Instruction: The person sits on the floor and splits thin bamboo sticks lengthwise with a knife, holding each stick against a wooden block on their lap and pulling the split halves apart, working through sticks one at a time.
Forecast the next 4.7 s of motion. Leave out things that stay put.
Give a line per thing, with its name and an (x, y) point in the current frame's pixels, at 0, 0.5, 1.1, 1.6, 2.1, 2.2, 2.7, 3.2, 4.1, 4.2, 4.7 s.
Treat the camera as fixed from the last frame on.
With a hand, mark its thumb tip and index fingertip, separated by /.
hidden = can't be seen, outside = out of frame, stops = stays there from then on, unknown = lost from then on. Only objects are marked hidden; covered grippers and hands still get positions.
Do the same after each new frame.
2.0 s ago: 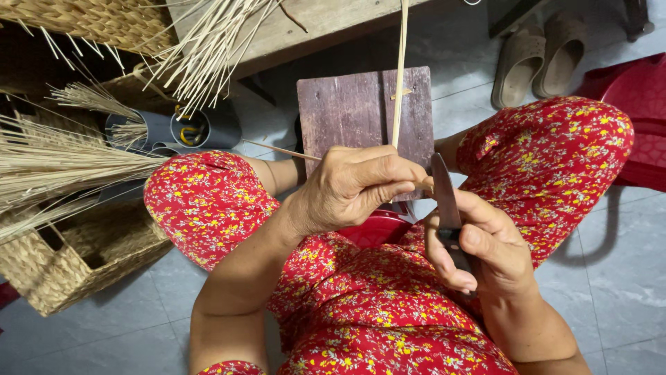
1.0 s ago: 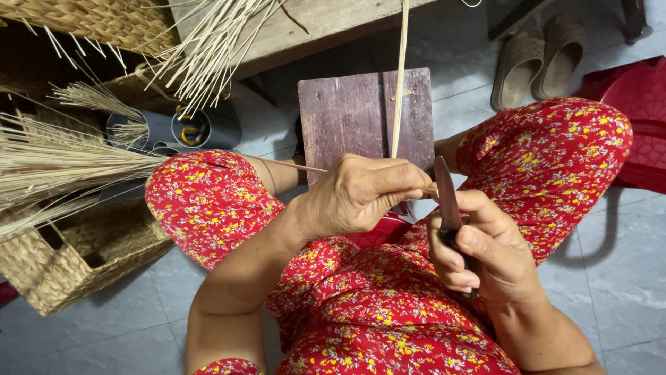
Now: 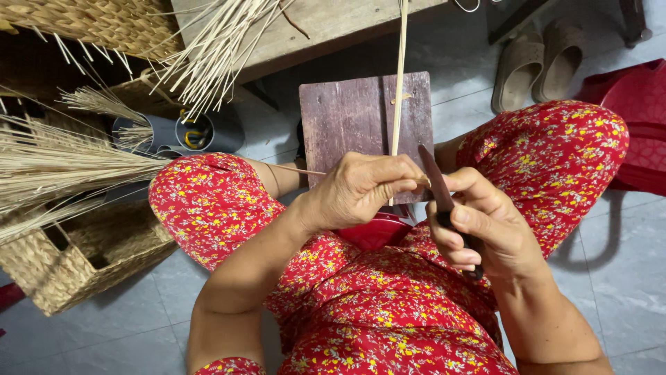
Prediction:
small knife with black handle: (445, 207) (453, 209) (454, 199) (476, 244) (532, 249) (520, 246) (466, 219) (420, 310) (501, 148) (564, 89) (465, 122)
long bamboo stick: (335, 175) (331, 175) (333, 179) (347, 199) (369, 217) (371, 221) (372, 213) (437, 190) (478, 148) (507, 146) (435, 158)
left hand: (413, 181)/(422, 177) (415, 191)/(419, 188) (423, 179)/(430, 177) (431, 225)/(446, 223) (441, 241)/(450, 231) (432, 233)/(440, 225) (439, 218)/(443, 206) outside/(411, 335) (395, 270)/(379, 286) (392, 282)/(378, 293) (403, 221)/(421, 226)
right hand: (460, 207)/(442, 184) (471, 215)/(446, 196) (467, 204)/(451, 173) (500, 258)/(467, 226) (555, 269)/(536, 236) (555, 266)/(523, 234) (491, 236)/(472, 207) (440, 322)/(423, 315) (463, 163)/(499, 114) (545, 103)/(611, 51) (459, 140)/(496, 92)

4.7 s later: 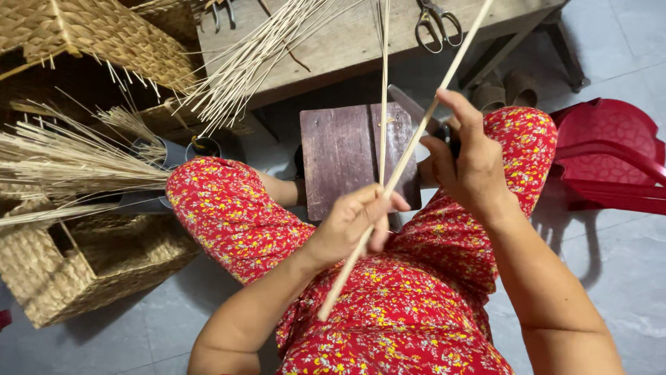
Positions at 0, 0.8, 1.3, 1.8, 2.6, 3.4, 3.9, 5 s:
small knife with black handle: (432, 123) (399, 131) (385, 134) (385, 138) (381, 138) (384, 136) (403, 131) (393, 152)
long bamboo stick: (410, 151) (352, 143) (368, 139) (368, 148) (363, 147) (369, 146) (385, 140) (385, 206)
thin bamboo strip: hidden hidden hidden hidden hidden (363, 147) (350, 135) (362, 93)
left hand: (388, 202)/(403, 210) (347, 186)/(354, 183) (371, 163)/(367, 163) (364, 165)/(371, 164) (363, 160)/(368, 166) (366, 151)/(364, 153) (354, 134)/(353, 132) (423, 241)/(451, 252)
right hand: (429, 141)/(450, 96) (432, 103)/(425, 94) (369, 136)/(370, 136) (368, 137)/(370, 138) (365, 138)/(360, 141) (369, 132)/(371, 137) (387, 125)/(387, 129) (398, 141)/(370, 145)

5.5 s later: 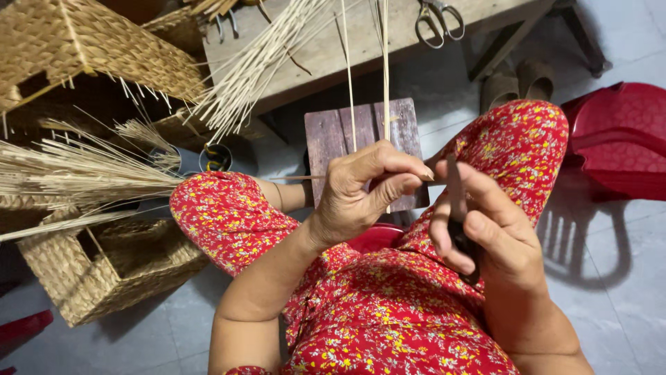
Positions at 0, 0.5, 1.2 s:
small knife with black handle: (458, 217) (453, 234) (456, 240)
left hand: (417, 182)/(422, 173) (419, 200)/(416, 192) (421, 207)/(422, 196)
right hand: (477, 216)/(447, 167) (475, 228)/(433, 200) (477, 232)/(442, 211)

